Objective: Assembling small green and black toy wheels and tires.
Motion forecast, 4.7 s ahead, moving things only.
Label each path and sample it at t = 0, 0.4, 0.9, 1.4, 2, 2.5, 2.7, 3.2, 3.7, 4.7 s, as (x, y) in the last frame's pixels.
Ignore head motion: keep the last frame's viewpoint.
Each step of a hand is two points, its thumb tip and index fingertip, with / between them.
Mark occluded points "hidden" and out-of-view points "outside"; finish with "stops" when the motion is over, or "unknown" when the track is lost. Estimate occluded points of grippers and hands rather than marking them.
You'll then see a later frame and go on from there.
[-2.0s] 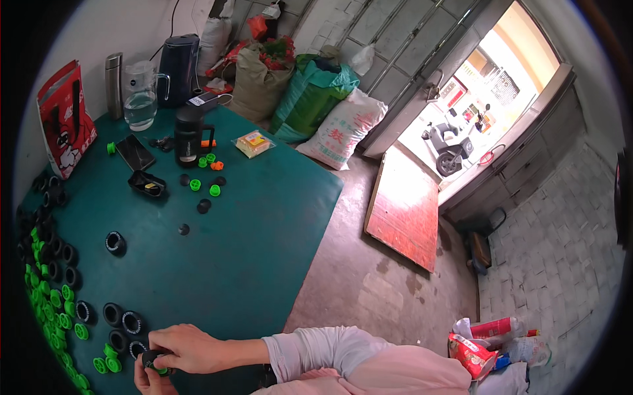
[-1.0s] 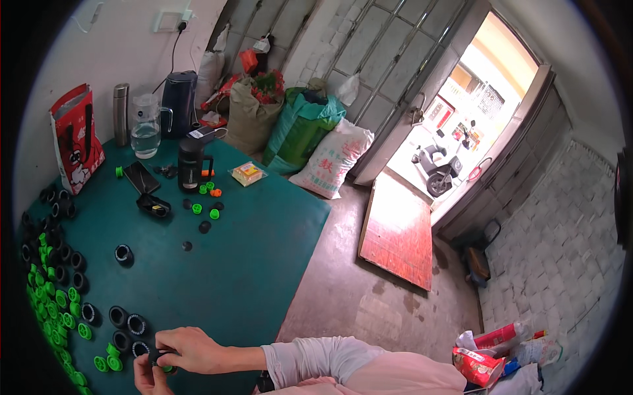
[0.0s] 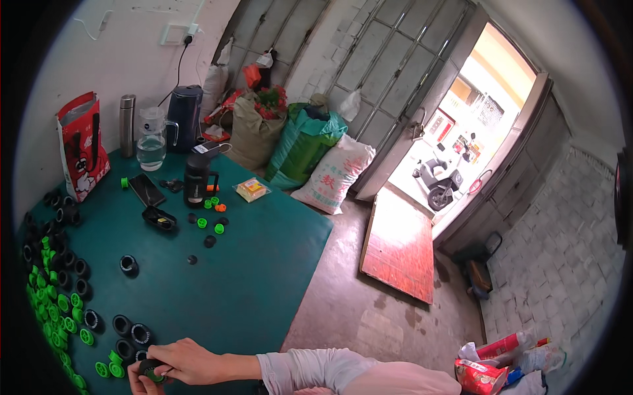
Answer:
small screwdriver with yellow and black handle: (166, 371) (167, 369) (169, 366) (159, 359) (156, 361) (155, 362) (156, 362) (158, 363) (161, 364) hidden
left hand: (141, 373)/(148, 363) (134, 376)/(152, 361) (155, 367)/(145, 355) (148, 365)/(140, 352) (150, 364)/(138, 351) (157, 367)/(139, 353) (157, 368)/(140, 352) (158, 371)/(139, 353) (161, 369)/(142, 353) (151, 368)/(132, 354)
right hand: (161, 372)/(161, 362) (161, 374)/(149, 360) (155, 367)/(147, 352) (166, 361)/(160, 358) (159, 362)/(163, 359) (158, 362)/(159, 359) (163, 364)/(161, 360) (168, 363)/(160, 361) (165, 362)/(167, 358) (156, 363)/(161, 362)

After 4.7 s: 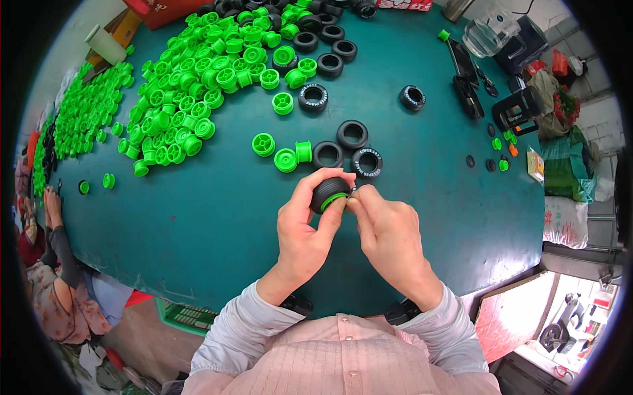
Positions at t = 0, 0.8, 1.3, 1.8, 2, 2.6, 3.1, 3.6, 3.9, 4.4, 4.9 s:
black toy tire with green hub: (331, 196) (332, 201) (335, 201) (338, 196) (337, 195) (334, 192) (336, 202) (338, 197) (339, 204) (345, 197) (346, 208)
left hand: (343, 201)/(340, 170) (343, 209)/(344, 178) (348, 208)/(346, 177) (348, 204)/(345, 169) (367, 226)/(370, 192) (345, 198)/(338, 167) (348, 210)/(347, 179) (347, 207)/(347, 173) (350, 214)/(353, 180) (352, 206)/(349, 171) (351, 215)/(357, 186)
right hand: (354, 203)/(358, 206) (354, 208)/(347, 182) (356, 208)/(349, 182) (359, 202)/(356, 177) (342, 212)/(337, 180) (356, 199)/(358, 180) (358, 201)/(350, 182) (357, 198)/(356, 180) (357, 205)/(353, 186) (362, 200)/(364, 181) (363, 209)/(361, 189)

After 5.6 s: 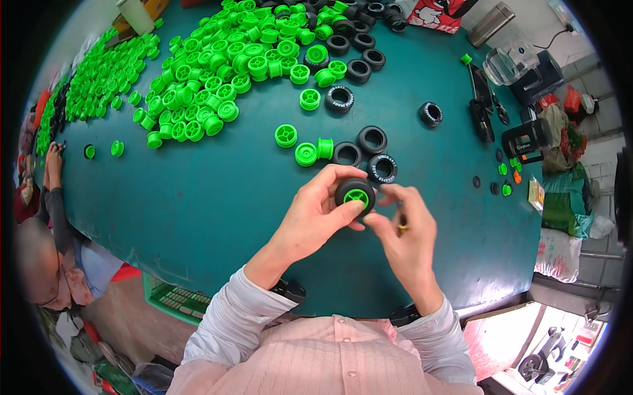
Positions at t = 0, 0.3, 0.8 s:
small screwdriver with yellow and black handle: (403, 219) (398, 216) (396, 204)
right hand: (372, 214)/(383, 197) (373, 205)/(377, 193) (372, 203)/(375, 187)

